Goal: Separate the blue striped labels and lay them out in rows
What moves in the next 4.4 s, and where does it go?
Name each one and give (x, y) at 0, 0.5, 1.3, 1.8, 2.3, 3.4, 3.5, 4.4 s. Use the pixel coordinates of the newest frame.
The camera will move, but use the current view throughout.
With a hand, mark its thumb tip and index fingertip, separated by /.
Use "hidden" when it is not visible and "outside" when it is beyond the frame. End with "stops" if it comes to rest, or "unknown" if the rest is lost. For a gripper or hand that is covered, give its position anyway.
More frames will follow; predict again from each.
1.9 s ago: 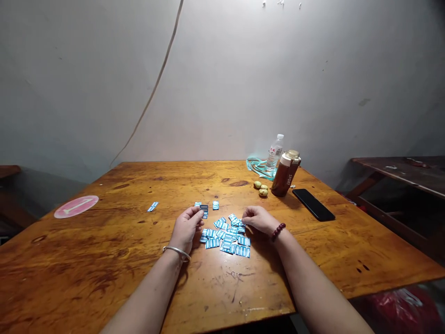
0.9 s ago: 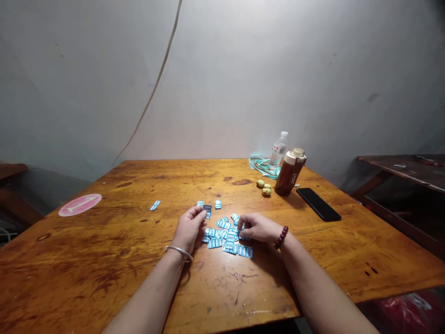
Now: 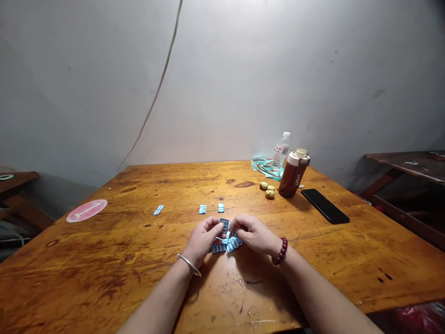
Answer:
small stack of blue striped labels: (225, 225) (222, 224) (229, 230) (227, 228) (228, 227) (215, 219) stops
left hand: (225, 224)/(225, 226) (229, 227)/(226, 228) (231, 231)/(235, 233) (232, 233)/(235, 234) (231, 231)/(233, 232) (216, 218)/(214, 219) stops
right hand: (239, 231)/(231, 233) (231, 228)/(231, 221) (232, 228)/(229, 224) (231, 227)/(231, 230) (231, 226)/(231, 231) (252, 235)/(251, 238) (254, 232)/(254, 236) (225, 242)/(227, 234)

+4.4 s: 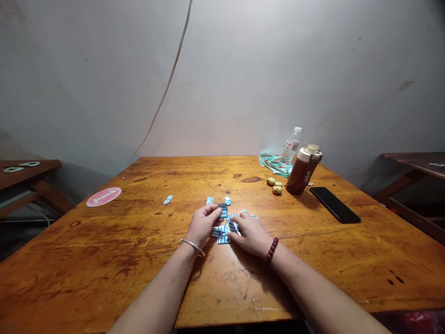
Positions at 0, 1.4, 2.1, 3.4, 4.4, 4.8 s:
small stack of blue striped labels: (223, 211) (222, 210) (222, 210) (224, 211) (231, 219) (235, 221)
loose pile of blue striped labels: (230, 229) (231, 235) (240, 231) (240, 235) stops
left hand: (223, 209)/(222, 210) (222, 209)/(221, 210) (222, 209)/(221, 210) (224, 210)/(222, 212) (235, 219)/(232, 223) (237, 221)/(238, 224)
right hand: (231, 232)/(232, 226) (235, 221)/(237, 226) (255, 218)/(258, 216) (252, 215)/(251, 218) (241, 221)/(232, 223) (239, 221)/(236, 220)

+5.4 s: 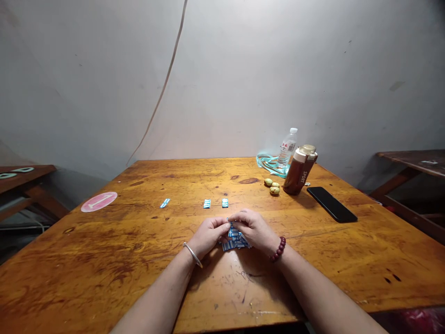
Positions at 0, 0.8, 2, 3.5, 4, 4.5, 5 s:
small stack of blue striped labels: (231, 226) (224, 215) (225, 219) (225, 217) (222, 216) (232, 222) (230, 224)
left hand: (233, 225)/(233, 231) (225, 216)/(226, 216) (227, 218)/(226, 219) (225, 217)/(226, 218) (224, 216)/(224, 219) (233, 223)/(234, 227) (230, 219)/(233, 226)
right hand: (236, 223)/(228, 223) (246, 210)/(245, 213) (243, 217)/(239, 219) (243, 229)/(244, 229) (242, 220)/(236, 222) (236, 223)/(234, 217) (237, 222)/(236, 224)

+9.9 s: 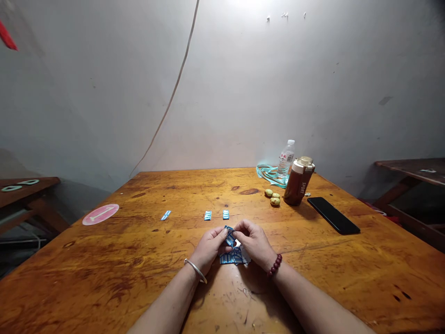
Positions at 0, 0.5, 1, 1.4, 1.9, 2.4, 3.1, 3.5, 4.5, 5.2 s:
small stack of blue striped labels: (229, 235) (227, 237) (228, 238) (228, 235) (226, 238) (228, 236) (230, 230) (245, 214) stops
left hand: (230, 230)/(235, 236) (227, 229)/(234, 234) (226, 229)/(235, 236) (225, 227)/(231, 239) (226, 227)/(230, 238) (226, 226)/(231, 236) (230, 230)/(233, 237) (216, 221)/(220, 219) (217, 222)/(220, 222) (238, 251)/(240, 251)
right hand: (235, 232)/(235, 236) (233, 234)/(231, 231) (234, 231)/(231, 234) (233, 233)/(224, 227) (236, 232)/(230, 235) (235, 230)/(234, 235) (236, 229)/(235, 231) (249, 209)/(248, 211) (255, 199)/(251, 194) (254, 244)/(254, 246)

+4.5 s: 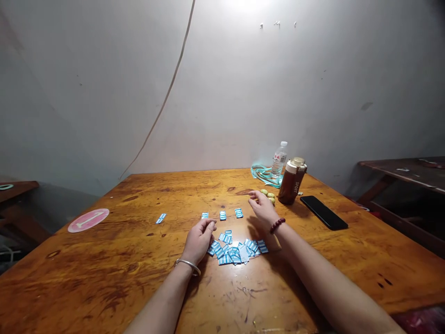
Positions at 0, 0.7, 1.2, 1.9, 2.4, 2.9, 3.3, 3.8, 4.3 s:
loose pile of blue striped labels: (236, 250) (243, 252) (242, 257) (247, 248) (248, 247) (244, 249) stops
left hand: (215, 224)/(218, 223) (237, 252)/(238, 252) (234, 244)/(239, 245) (242, 258)/(243, 246) (240, 258)/(239, 248) (238, 245)/(236, 247) (238, 244)/(237, 246) (237, 242)/(238, 242) (235, 236)/(238, 236)
right hand: (251, 200)/(248, 195) (252, 244)/(252, 246) (243, 240)/(240, 243) (258, 239)/(249, 231) (258, 236)/(252, 231) (255, 239)/(250, 234) (256, 240)/(251, 239) (255, 240)/(247, 237) (248, 235)/(250, 233)

